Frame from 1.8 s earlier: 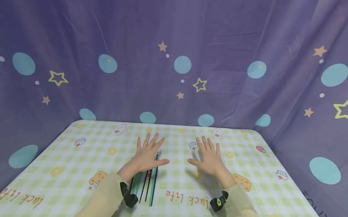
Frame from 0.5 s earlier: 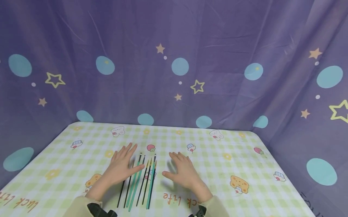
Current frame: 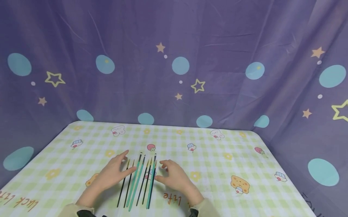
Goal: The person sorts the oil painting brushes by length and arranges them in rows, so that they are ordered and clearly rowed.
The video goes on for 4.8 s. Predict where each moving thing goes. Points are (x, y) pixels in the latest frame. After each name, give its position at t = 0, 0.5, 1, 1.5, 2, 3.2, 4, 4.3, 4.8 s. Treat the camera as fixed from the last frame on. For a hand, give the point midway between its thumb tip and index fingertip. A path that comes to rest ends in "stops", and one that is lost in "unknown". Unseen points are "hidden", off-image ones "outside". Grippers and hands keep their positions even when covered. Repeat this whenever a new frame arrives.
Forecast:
black paintbrush: (153, 184) (153, 184) (152, 184) (153, 183) (155, 181) (158, 178) (165, 171) (168, 166) (171, 158)
left hand: (128, 158) (124, 167) (124, 170) stops
right hand: (153, 168) (151, 171) (150, 171) (152, 172) (152, 170) (154, 170) (160, 162) (163, 158) (167, 151)

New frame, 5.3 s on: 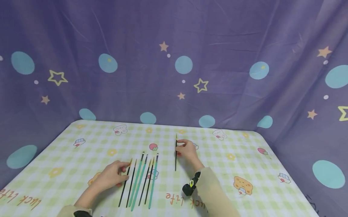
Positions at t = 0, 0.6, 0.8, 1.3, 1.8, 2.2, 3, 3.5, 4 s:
black paintbrush: (176, 153) (177, 148) (177, 146) (177, 145) stops
right hand: (172, 145) (174, 141) (173, 140) (173, 138) (174, 138) (174, 138) (173, 139) (167, 146) (158, 157)

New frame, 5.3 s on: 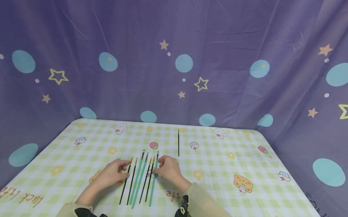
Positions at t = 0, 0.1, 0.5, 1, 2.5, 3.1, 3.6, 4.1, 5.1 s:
long teal paintbrush: (154, 178) (154, 178) (156, 177) (157, 177) (176, 185) (179, 187) stops
right hand: (152, 165) (151, 166) (152, 166) (153, 167) (171, 172) (174, 175) (174, 175) (175, 175) (165, 169)

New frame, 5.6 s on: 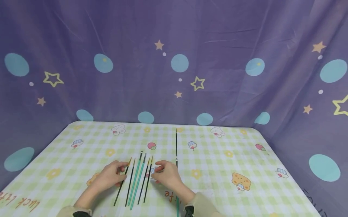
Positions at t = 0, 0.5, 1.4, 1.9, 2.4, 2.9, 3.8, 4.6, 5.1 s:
black paintbrush: (148, 179) (147, 180) (150, 178) (152, 176) (157, 169) (165, 161) (179, 147) (181, 143) (182, 142)
right hand: (149, 169) (141, 172) (145, 171) (146, 171) (152, 164) (161, 155) (174, 143) (176, 139) (177, 138)

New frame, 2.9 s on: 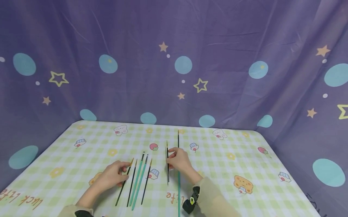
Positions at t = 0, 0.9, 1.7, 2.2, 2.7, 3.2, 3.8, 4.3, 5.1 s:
black paintbrush: (167, 162) (181, 149) (183, 144) stops
right hand: (163, 156) (176, 144) (178, 141) (179, 139) (179, 140) (180, 140) (177, 144) (171, 151) (153, 165)

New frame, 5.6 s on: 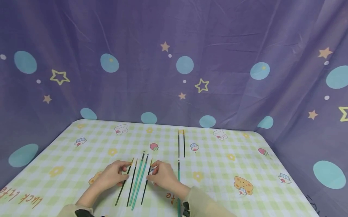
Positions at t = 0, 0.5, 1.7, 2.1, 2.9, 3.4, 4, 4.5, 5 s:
black paintbrush: (147, 181) (147, 181) (151, 180) (156, 173) (172, 160) (183, 151) (188, 145) stops
right hand: (144, 172) (143, 175) (145, 174) (151, 168) (167, 155) (179, 147) (184, 141) stops

